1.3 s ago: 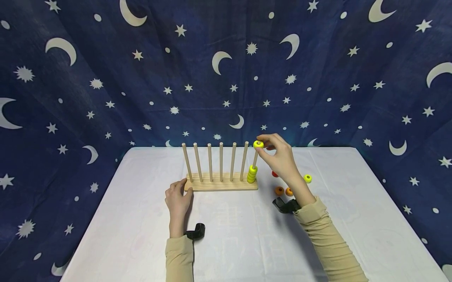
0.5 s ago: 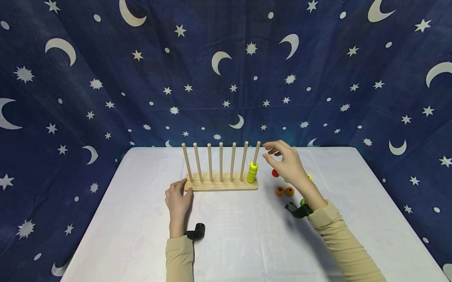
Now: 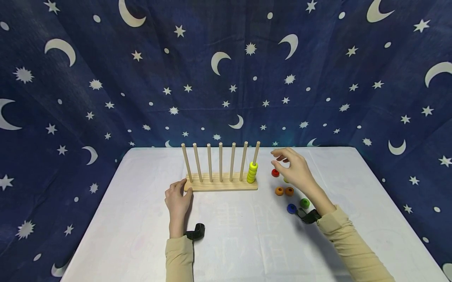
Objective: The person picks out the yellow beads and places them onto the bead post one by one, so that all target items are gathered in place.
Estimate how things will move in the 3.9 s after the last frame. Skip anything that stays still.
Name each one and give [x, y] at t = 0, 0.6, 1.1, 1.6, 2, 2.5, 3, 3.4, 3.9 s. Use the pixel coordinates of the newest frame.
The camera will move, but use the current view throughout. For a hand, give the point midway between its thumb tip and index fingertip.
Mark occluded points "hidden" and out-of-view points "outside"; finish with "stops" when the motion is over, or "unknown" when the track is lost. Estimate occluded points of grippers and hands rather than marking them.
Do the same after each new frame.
right hand: [274, 158] [286, 163] [295, 166] [302, 170] [306, 172] [309, 175] stops

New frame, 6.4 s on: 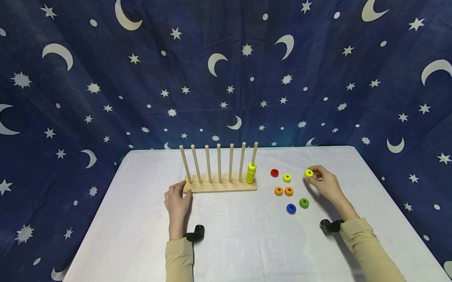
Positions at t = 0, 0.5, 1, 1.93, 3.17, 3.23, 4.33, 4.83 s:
yellow bead: [309, 173] [306, 170] [302, 167] [294, 161] [274, 149] [273, 148] [260, 140] [258, 141]
right hand: [311, 174] [309, 170] [304, 167] [296, 161] [275, 149] [274, 148] [260, 140] [258, 141]

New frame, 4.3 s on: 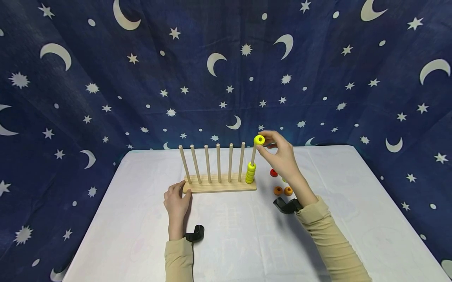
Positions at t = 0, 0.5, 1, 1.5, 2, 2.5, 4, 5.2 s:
yellow bead: [259, 140] [258, 141] [256, 143] [254, 151] [252, 162] stops
right hand: [259, 140] [257, 141] [257, 142] [260, 144] [265, 150] [273, 157] [286, 175] [287, 177]

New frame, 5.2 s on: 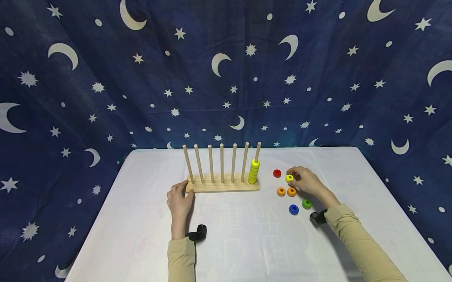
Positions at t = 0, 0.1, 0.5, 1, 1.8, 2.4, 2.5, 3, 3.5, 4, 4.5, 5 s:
yellow bead: [290, 179] [290, 179] [289, 179] [290, 178] [294, 178] [291, 175] [290, 173] [286, 170] [282, 165] [281, 161] [277, 154] [271, 146]
right hand: [290, 178] [291, 179] [291, 179] [292, 179] [296, 179] [293, 176] [292, 175] [288, 171] [284, 166] [283, 161] [278, 153] [271, 146]

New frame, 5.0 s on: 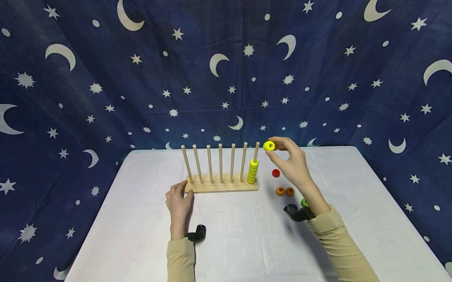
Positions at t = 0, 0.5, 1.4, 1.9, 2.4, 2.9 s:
yellow bead: [269, 146] [264, 142] [258, 143] [258, 144] [257, 146] [254, 158]
right hand: [270, 146] [264, 142] [258, 142] [258, 144] [259, 145] [263, 148]

